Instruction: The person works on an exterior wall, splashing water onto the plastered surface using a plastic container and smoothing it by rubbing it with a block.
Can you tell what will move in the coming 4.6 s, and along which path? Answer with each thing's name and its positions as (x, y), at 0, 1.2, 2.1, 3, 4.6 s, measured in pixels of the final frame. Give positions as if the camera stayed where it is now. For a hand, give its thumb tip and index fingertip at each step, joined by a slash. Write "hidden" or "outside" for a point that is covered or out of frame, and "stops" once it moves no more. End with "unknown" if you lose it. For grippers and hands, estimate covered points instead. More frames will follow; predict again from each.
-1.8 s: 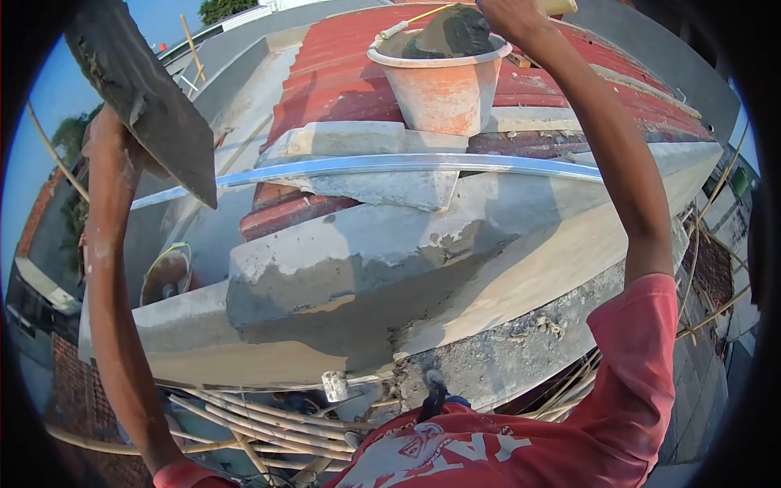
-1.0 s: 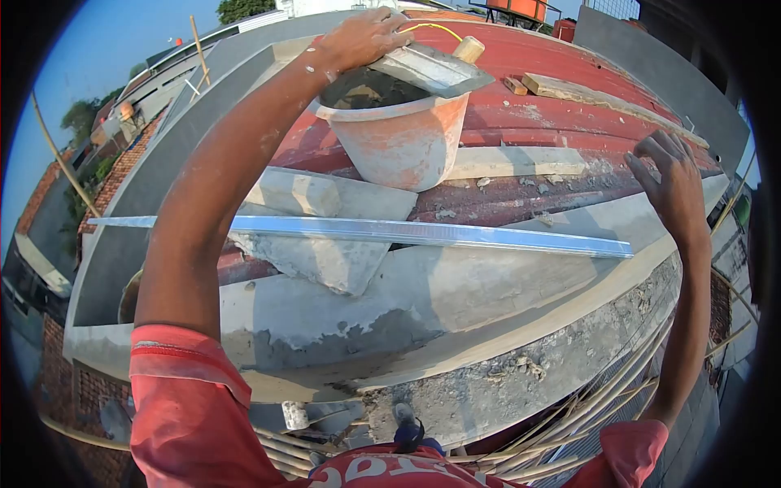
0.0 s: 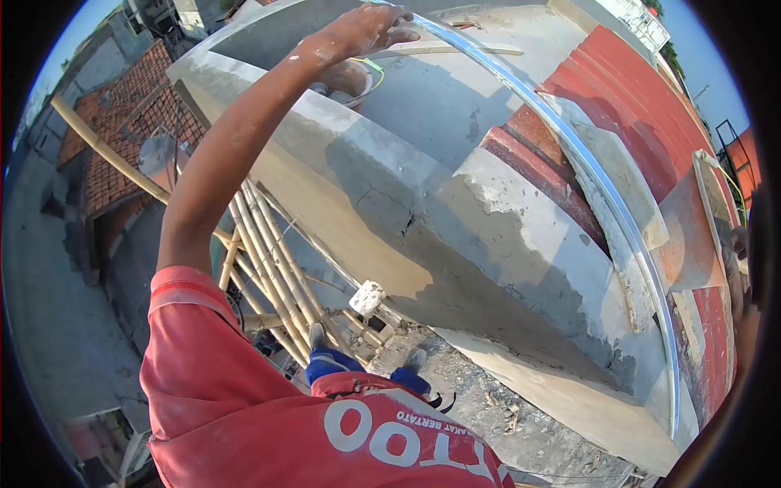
orange water bucket with yellow handle: (344, 83) (344, 83) (326, 81) (300, 28) hidden
left hand: (412, 38)/(407, 19) (317, 72)/(315, 74) (316, 71)/(316, 72) (315, 72)/(313, 85) unknown
right hand: (725, 246)/(729, 240) (356, 100)/(355, 99) (367, 53)/(373, 53) outside unknown

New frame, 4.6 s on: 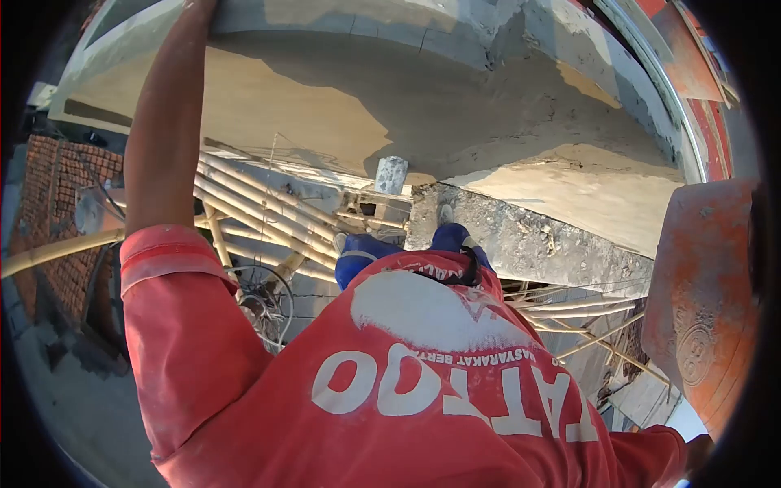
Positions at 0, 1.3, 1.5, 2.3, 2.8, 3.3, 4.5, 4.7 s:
orange water bucket with yellow handle: hidden (558, 238) (558, 236) (546, 230) (534, 221) (535, 220) (515, 231) (508, 232)

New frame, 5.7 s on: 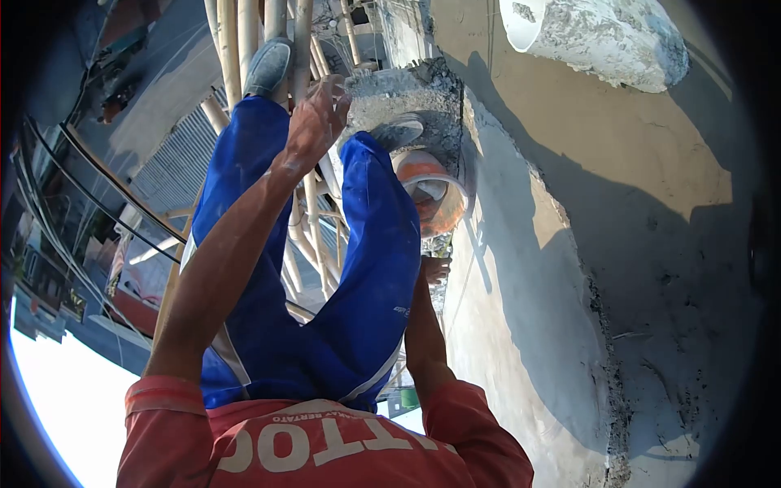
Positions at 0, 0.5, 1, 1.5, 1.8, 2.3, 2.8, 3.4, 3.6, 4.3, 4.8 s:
grey sponge block: hidden hidden (442, 226) (412, 125) (362, 44) (397, 47) (382, 38) outside outside outside hidden
left hand: (356, 97)/(346, 78) (388, 126)/(385, 104) (394, 147)/(390, 124) (414, 90)/(421, 109) (342, 9)/(371, 24) (395, 28)/(376, 26) (367, 30)/(337, 47) outside outside outside unknown
right hand: (430, 251)/(445, 250) (428, 190)/(447, 178) (427, 233)/(458, 224) (407, 156)/(406, 146) (452, 91)/(432, 23) unknown

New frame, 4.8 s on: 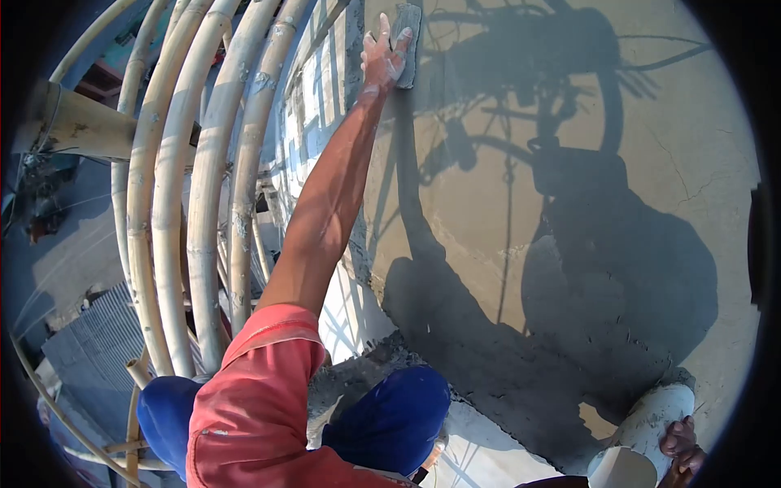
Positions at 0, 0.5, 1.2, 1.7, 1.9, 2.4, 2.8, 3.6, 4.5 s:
grey sponge block: (405, 46) (381, 91) (398, 62) (385, 106) (405, 183) (412, 161) (412, 164) (433, 220) (413, 134)
left hand: (408, 44)/(380, 26) (389, 85)/(363, 73) (403, 61)/(375, 43) (397, 112)/(373, 93) (420, 177)/(390, 145) (415, 154)/(390, 123) (423, 160)/(395, 129) (441, 216)/(416, 178) (416, 103)/(389, 81)

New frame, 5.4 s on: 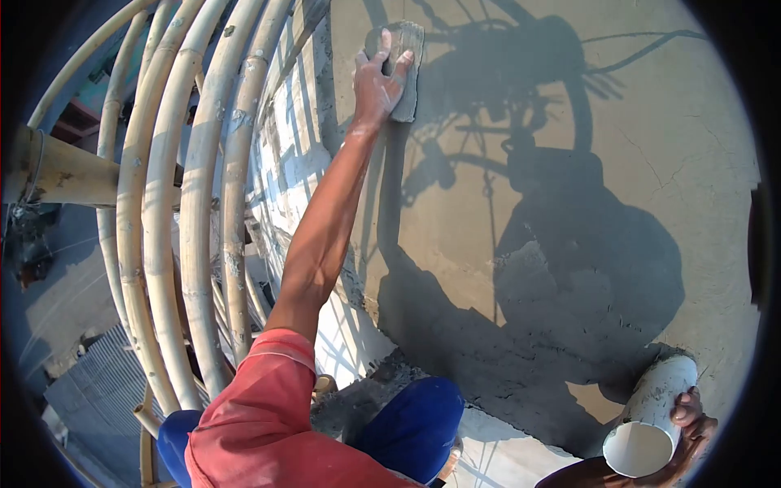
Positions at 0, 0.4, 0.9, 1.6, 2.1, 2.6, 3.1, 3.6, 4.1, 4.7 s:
grey sponge block: (399, 71) (472, 97) (467, 247) (671, 134) (694, 121) (651, 192) (392, 229) (408, 403) (462, 454) (405, 458)
left hand: (406, 54)/(380, 32) (484, 90)/(456, 46) (474, 241)/(451, 193) (680, 161)/(692, 99) (703, 150)/(713, 92) (686, 196)/(700, 129) (402, 218)/(376, 181) (407, 421)/(409, 363) (447, 443)/(452, 405) (430, 418)/(435, 388)
right hand: (665, 447)/(702, 424) (695, 444)/(688, 421) unknown

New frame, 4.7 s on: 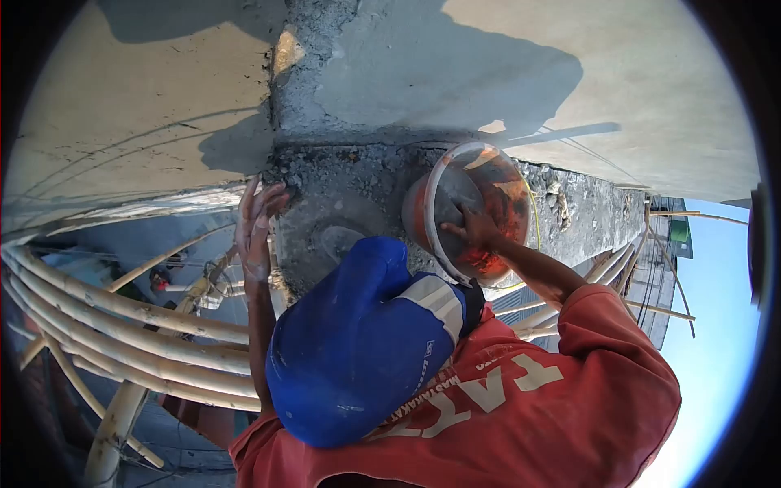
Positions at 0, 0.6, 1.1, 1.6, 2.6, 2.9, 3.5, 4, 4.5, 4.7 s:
grey sponge block: (456, 210) (486, 217) (240, 212) (28, 196) (29, 197) (83, 176) (49, 194) (55, 199) (71, 195) (59, 193)
left hand: (264, 213)/(255, 177) (350, 218)/(341, 180) (222, 271)/(207, 200) unknown
right hand: (444, 228)/(461, 205) (498, 235)/(507, 208) (253, 165)/(252, 176) (214, 198)/(221, 223) (276, 256)/(281, 262) (278, 274)/(280, 278) (291, 269)/(301, 274) (290, 266)/(299, 270) (278, 262)/(283, 268) (285, 267)/(291, 271)

